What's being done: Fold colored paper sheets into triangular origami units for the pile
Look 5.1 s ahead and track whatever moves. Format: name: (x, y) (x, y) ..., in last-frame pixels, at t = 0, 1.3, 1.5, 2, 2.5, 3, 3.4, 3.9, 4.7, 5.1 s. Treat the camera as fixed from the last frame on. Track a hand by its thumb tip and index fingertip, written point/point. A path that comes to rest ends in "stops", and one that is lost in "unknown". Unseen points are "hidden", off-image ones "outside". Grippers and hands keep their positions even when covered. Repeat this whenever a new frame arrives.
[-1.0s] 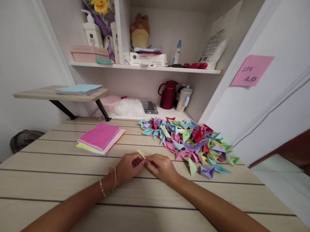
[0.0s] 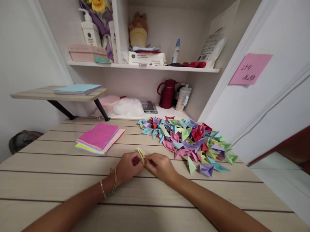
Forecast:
folded yellow origami paper: (141, 156) (145, 158) (139, 158) (149, 157) (150, 157) (146, 159) (147, 156) (145, 155) (144, 156) (147, 156)
left hand: (142, 162)/(143, 165) (144, 159)/(143, 151) (141, 160)/(143, 150) (145, 158)/(146, 154) (144, 161)/(145, 152) (145, 159)/(143, 155) (144, 158)/(144, 154) (143, 161)/(145, 149) (142, 156)/(144, 150) (143, 157)/(143, 157)
right hand: (148, 162)/(144, 160) (150, 159)/(143, 151) (147, 163)/(140, 155) (151, 155)/(146, 148) (151, 156)/(146, 150) (149, 160)/(146, 150) (148, 163)/(144, 146) (145, 166)/(144, 145) (150, 156)/(144, 147) (150, 154)/(149, 153)

